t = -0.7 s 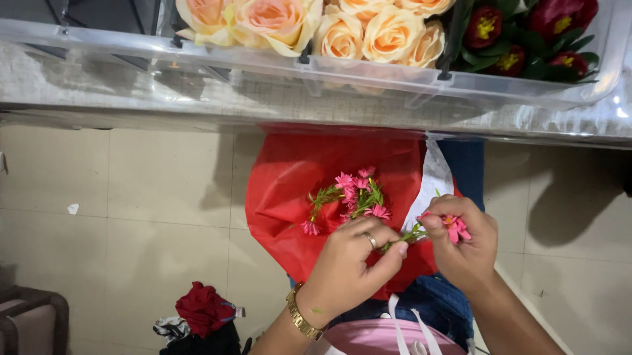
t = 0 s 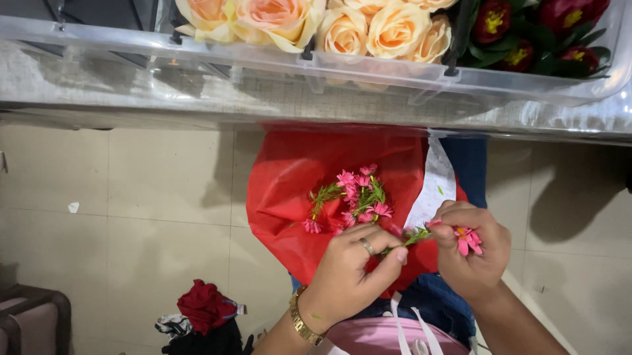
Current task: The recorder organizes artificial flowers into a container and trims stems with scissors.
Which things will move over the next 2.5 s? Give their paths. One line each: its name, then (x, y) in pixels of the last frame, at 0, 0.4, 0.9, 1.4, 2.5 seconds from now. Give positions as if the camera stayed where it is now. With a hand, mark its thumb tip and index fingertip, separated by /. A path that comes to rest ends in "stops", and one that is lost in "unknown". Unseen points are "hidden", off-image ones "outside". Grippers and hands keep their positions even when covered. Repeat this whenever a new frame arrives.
pink artificial flower sprig: (431, 233) (430, 230) (430, 225) (404, 214) (419, 207)
left hand: (402, 256)/(399, 254) (400, 257)/(396, 257) (398, 255)/(397, 249) (390, 246)/(395, 246) (368, 205)/(384, 185)
right hand: (434, 227)/(446, 222) (439, 223)/(448, 219) (440, 215)/(449, 214) (405, 217)/(399, 189) (472, 179)/(453, 180)

